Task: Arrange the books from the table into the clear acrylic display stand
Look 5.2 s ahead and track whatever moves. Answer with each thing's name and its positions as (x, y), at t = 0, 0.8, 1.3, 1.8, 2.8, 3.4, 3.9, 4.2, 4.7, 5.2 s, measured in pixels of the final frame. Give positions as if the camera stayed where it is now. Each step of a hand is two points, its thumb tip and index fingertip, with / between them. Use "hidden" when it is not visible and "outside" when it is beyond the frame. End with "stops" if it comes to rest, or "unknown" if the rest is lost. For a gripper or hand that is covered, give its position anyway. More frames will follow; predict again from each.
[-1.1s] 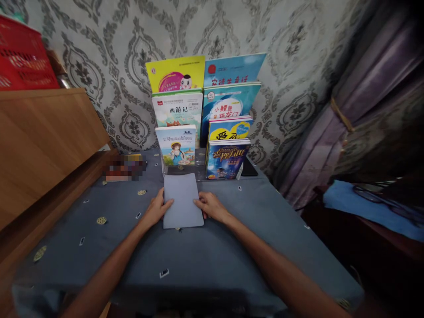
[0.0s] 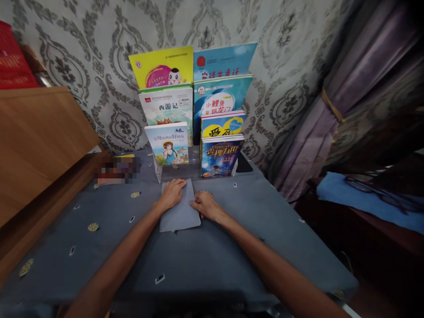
plain gray notebook: (180, 207) (179, 202) (179, 205) (177, 203) (174, 195) (173, 174) (171, 154) (169, 139) (168, 132) (168, 129)
left hand: (181, 189)/(188, 184) (181, 218)/(194, 213) (168, 214)/(170, 203) (163, 204)/(157, 188) (160, 200)/(160, 188) (160, 178)/(161, 171) (157, 160)/(159, 154) unknown
right hand: (191, 203)/(195, 207) (191, 201)/(195, 207) (188, 202)/(194, 205) (188, 200)/(194, 202) (187, 194)/(189, 196) (185, 174)/(188, 176) (184, 155)/(185, 157) (183, 142)/(183, 142) (183, 138)/(182, 138) (184, 136)/(182, 138)

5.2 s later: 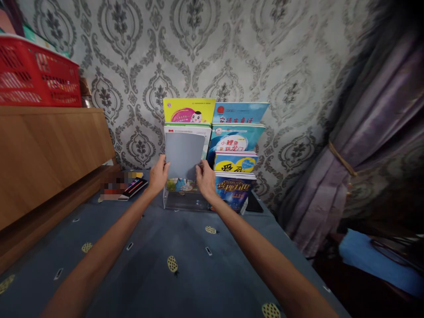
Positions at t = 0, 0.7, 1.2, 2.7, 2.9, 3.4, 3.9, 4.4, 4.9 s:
plain gray notebook: (184, 157) (185, 161) (186, 167) (184, 172) (182, 172) stops
left hand: (168, 163)/(168, 162) (170, 166)/(167, 170) (172, 171)/(169, 176) (168, 174)/(169, 176) (167, 173)/(166, 172) (168, 175)/(167, 169) (167, 177)/(167, 173) (149, 191)/(149, 183) (128, 196)/(130, 191)
right hand: (197, 166)/(195, 167) (199, 172)/(197, 168) (199, 178)/(199, 169) (198, 184)/(198, 172) (196, 185)/(197, 173) (195, 187)/(196, 173) (195, 187)/(195, 173) (194, 193)/(197, 177) (186, 223)/(181, 207)

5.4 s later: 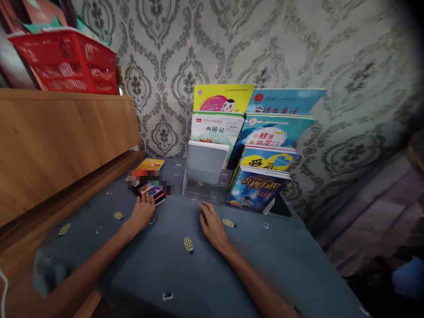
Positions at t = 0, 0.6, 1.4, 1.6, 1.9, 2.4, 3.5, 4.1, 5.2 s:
red and black folk culture book: (148, 191) (171, 229) (177, 230) (178, 234) (178, 235) (172, 254) (194, 234) (194, 235) (198, 231)
left hand: (149, 205)/(153, 197) (189, 252)/(186, 237) (169, 212)/(172, 204) (171, 214)/(174, 206) (168, 211)/(170, 206) (156, 214)/(154, 207) (187, 210)/(191, 210) (186, 210)/(190, 209) (197, 262)/(217, 275)
right hand: (202, 215)/(197, 204) (199, 216)/(194, 210) (194, 226)/(189, 218) (195, 230)/(191, 221) (196, 231)/(191, 223) (189, 241)/(187, 249) (196, 222)/(192, 215) (204, 225)/(205, 213) (210, 224)/(207, 213)

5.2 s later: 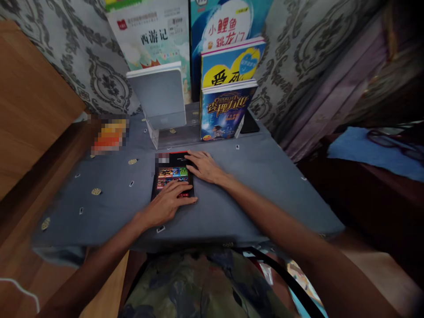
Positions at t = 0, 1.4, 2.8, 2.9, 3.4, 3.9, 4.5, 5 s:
red and black folk culture book: (173, 176) (172, 175) (159, 179) (159, 179) (160, 179) (158, 184) (163, 171) (162, 169)
left hand: (180, 199)/(199, 200) (162, 189)/(172, 180) (185, 168)/(179, 170) (184, 168)/(180, 170) (185, 170)/(180, 169) (139, 200)/(157, 183) (165, 192)/(167, 175) (166, 193)/(168, 182)
right hand: (187, 165)/(183, 157) (190, 203)/(184, 202) (196, 149)/(188, 150) (196, 149)/(189, 150) (190, 159)/(188, 161) (182, 170)/(180, 165) (180, 155)/(176, 149) (181, 167)/(175, 165)

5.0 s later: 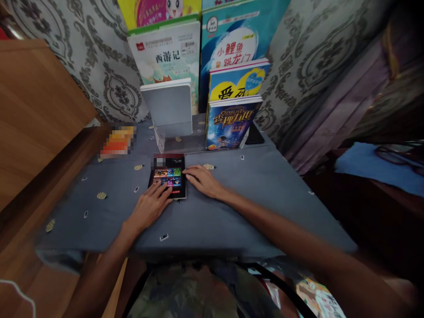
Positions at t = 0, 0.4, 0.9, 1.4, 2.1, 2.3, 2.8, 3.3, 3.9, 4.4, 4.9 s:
red and black folk culture book: (168, 177) (168, 177) (168, 178) (167, 177) (169, 178) (167, 179) (167, 179) (173, 199) (177, 228) (176, 228) (169, 166)
left hand: (171, 200)/(172, 189) (168, 197)/(173, 188) (168, 198)/(173, 189) (173, 203)/(182, 195) (184, 165)/(189, 159) (175, 169)/(180, 161) (155, 173)/(158, 165) (157, 193)/(162, 182) (142, 247)/(157, 222) (150, 235)/(157, 213) (144, 158)/(161, 162)
right hand: (186, 175)/(180, 173) (188, 177)/(181, 177) (181, 193)/(178, 197) (183, 191)/(181, 197) (184, 192)/(181, 196) (183, 192)/(180, 195) (180, 172)/(176, 165) (184, 189)/(180, 177) (213, 271)/(191, 227) (205, 236)/(188, 222) (187, 164)/(182, 167)

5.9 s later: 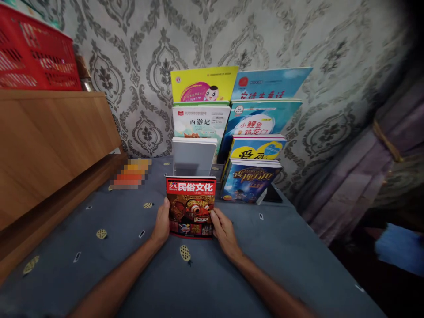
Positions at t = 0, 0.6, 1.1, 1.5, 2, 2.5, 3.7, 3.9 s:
red and black folk culture book: (190, 208) (190, 207) (190, 207) (191, 211) (191, 213) (190, 214) (185, 235) (186, 239)
left hand: (167, 197)/(179, 198) (167, 198)/(178, 196) (166, 197)/(178, 195) (169, 198)/(178, 195) (171, 199)/(180, 195) (167, 199)/(181, 198) (179, 204)/(182, 197) (179, 209)/(181, 205)
right hand: (209, 212)/(209, 222) (210, 212)/(208, 223) (210, 213)/(210, 224) (210, 214)/(210, 226) (211, 214)/(211, 227) (210, 215)/(210, 229) (217, 209)/(213, 210) (214, 212)/(211, 212)

